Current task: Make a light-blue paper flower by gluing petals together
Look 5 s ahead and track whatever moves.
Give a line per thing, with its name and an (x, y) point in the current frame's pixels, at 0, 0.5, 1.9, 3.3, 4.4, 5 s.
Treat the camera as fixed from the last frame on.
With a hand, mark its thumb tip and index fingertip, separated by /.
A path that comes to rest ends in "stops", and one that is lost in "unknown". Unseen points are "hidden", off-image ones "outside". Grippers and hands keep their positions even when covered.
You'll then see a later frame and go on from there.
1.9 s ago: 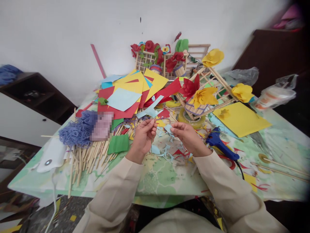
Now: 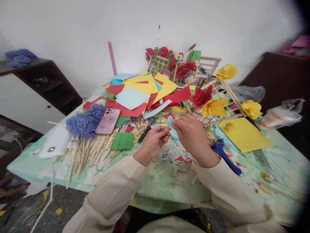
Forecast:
light-blue paper flower: (169, 122) (169, 122) (172, 127) (169, 129) (172, 132) (172, 131)
light-blue paper petal: (174, 133) (174, 133) (185, 131) (180, 131) (184, 134) (180, 134)
left hand: (171, 129)/(169, 130) (171, 129)/(170, 131) (174, 134)/(171, 133) (172, 134)/(170, 130) (170, 136)/(170, 133) (169, 134)/(170, 132)
right hand: (175, 125)/(172, 127) (175, 124)/(173, 129) (191, 135)/(190, 128) (195, 143)/(192, 134) (191, 139)/(186, 136) (187, 133)/(186, 134)

